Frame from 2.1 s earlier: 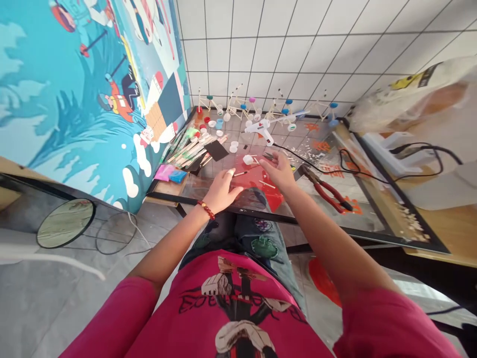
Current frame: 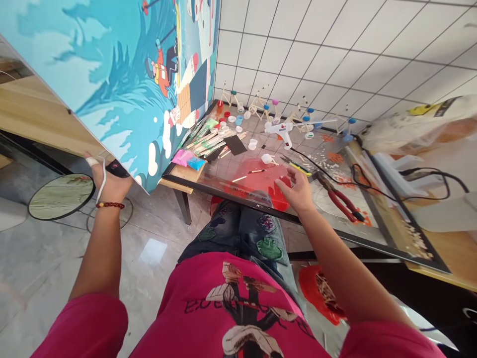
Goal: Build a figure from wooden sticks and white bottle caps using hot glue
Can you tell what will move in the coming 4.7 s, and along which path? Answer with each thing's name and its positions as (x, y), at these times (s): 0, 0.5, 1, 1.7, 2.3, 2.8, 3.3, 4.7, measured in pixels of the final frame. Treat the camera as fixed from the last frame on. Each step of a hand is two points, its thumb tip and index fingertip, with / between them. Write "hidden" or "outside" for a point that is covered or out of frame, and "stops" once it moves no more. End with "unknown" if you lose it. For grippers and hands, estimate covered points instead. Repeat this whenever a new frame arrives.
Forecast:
black smartphone: hidden (115, 173) (133, 201) (157, 238) (208, 173) (213, 175) (223, 171) (224, 167)
right hand: (276, 181)/(284, 169) (274, 181)/(284, 169) (274, 181)/(285, 168) (279, 178)/(293, 164) (261, 179)/(260, 162) (248, 183)/(243, 171) (258, 183)/(250, 175) (297, 160)/(298, 154)

